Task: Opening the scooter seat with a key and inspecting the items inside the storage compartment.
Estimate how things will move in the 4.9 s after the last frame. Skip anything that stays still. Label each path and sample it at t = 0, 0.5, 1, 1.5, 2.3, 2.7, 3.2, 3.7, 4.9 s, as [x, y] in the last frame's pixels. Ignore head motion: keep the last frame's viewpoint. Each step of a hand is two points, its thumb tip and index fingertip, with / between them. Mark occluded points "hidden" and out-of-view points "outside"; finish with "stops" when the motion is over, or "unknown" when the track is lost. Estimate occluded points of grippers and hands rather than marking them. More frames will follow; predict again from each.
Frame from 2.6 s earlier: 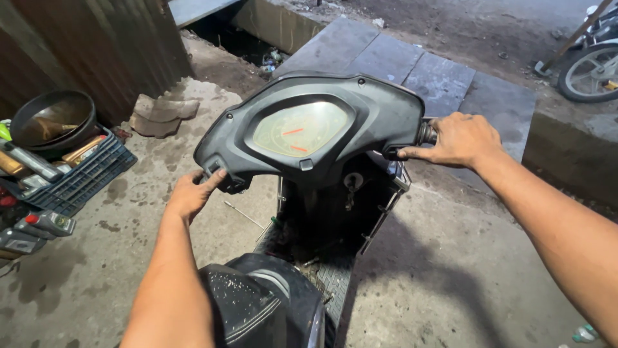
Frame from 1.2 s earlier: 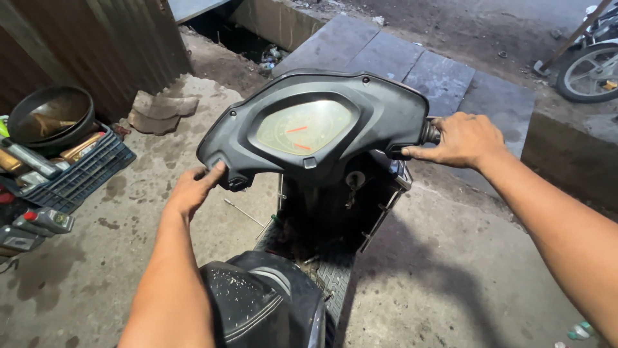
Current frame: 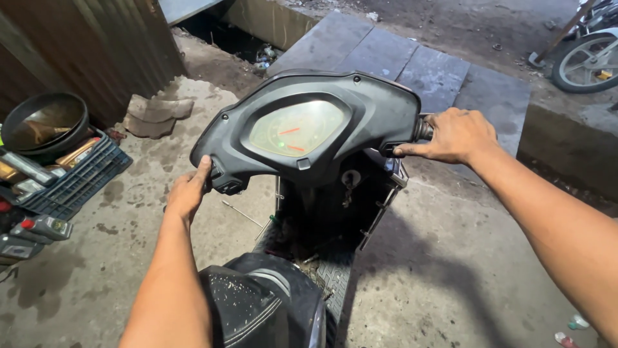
left hand: [208, 160]/[208, 185] [219, 171]/[201, 172] [210, 161]/[204, 167] [211, 163]/[204, 165] [212, 161]/[203, 162] [210, 160]/[201, 163] [209, 157]/[201, 158] [209, 156]/[197, 157] [211, 155]/[194, 158]
right hand: [397, 156]/[428, 124] [395, 158]/[428, 130] [393, 159]/[430, 135] [393, 157]/[430, 126] [393, 153]/[425, 136] [392, 153]/[426, 131] [391, 154]/[424, 119] stops

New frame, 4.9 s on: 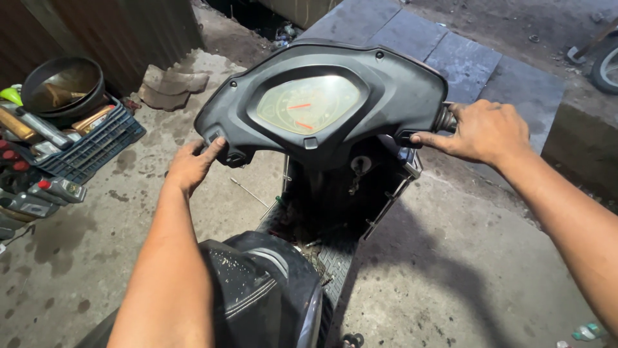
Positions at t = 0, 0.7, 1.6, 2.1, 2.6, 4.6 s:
bunch of scooter keys: [356, 179] [356, 179] [356, 179] [356, 179] [359, 168] [325, 207]
left hand: [224, 141]/[206, 143] [224, 141]/[206, 143] [224, 130]/[212, 136] [259, 181]/[238, 164] [365, 169]/[360, 167] outside

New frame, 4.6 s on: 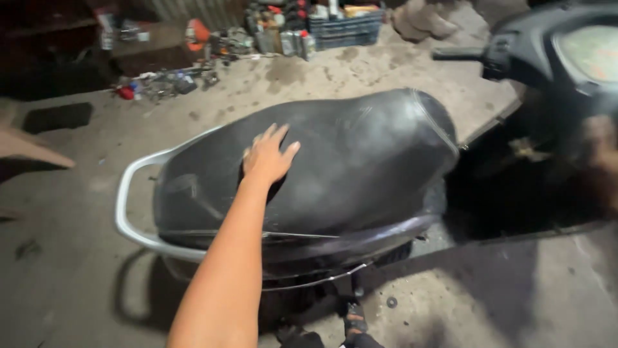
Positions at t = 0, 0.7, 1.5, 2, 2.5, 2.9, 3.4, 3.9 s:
left hand: [298, 147]/[286, 126] [194, 256]/[193, 227] [171, 263]/[177, 262] [213, 179]/[219, 179] [251, 145]/[260, 148] [306, 133]/[315, 139] [349, 143]/[356, 152] [395, 135]/[411, 147]

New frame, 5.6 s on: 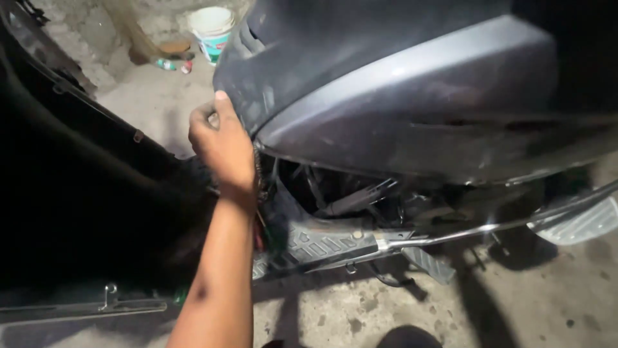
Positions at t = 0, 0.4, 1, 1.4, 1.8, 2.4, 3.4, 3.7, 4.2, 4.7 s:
grey scooter body cover with black seat: [425, 82] [428, 77] [410, 72] [394, 74] [385, 75] [378, 82] [374, 85] [373, 88] [377, 91] [386, 108]
left hand: [222, 96]/[220, 108] [219, 106]/[226, 109] [224, 109]/[230, 108] [232, 104]/[236, 99] [224, 94]/[229, 89] [228, 97]/[232, 94] [214, 78]/[218, 80] [211, 83]/[214, 77] [224, 108]/[227, 106] [252, 161]/[254, 163]

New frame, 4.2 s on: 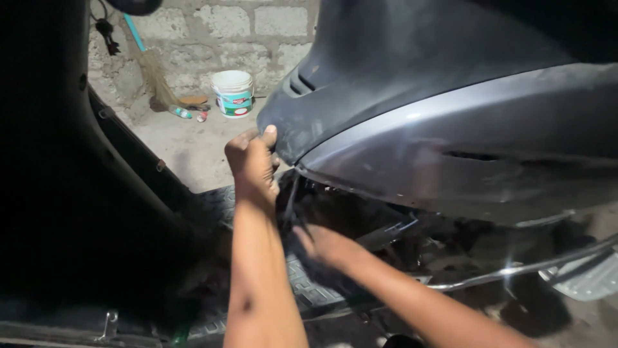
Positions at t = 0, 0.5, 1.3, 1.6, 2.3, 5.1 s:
grey scooter body cover with black seat: [454, 106] [441, 131] [420, 182] stops
left hand: [272, 128]/[274, 127] [278, 192]/[279, 194] [268, 206]/[259, 210] [263, 203]/[266, 196] [273, 194]/[261, 209] [267, 204]/[257, 211]
right hand: [299, 232]/[301, 208] [283, 230]/[273, 233] [281, 283]/[279, 276] [332, 214]/[323, 202] [376, 135]/[418, 42] [429, 5]/[440, 17]

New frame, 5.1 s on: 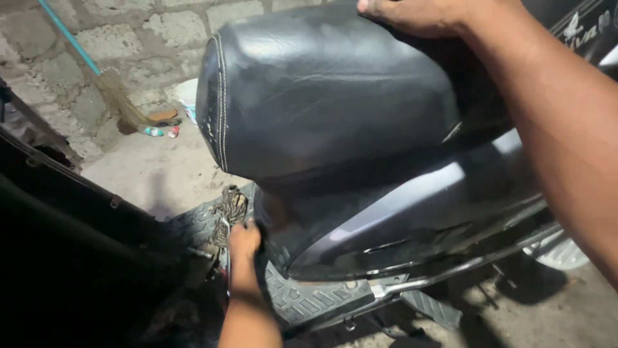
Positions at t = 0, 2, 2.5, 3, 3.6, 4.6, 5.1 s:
grey scooter body cover with black seat: [406, 159] [406, 159] [406, 159] [369, 195] [379, 214] [364, 195] [393, 174]
right hand: [362, 2]/[379, 11] [382, 136]/[371, 123] [364, 95]/[369, 98] [294, 150]/[294, 156] [288, 171]/[291, 185] [285, 162]/[287, 171] [304, 94]/[312, 107]

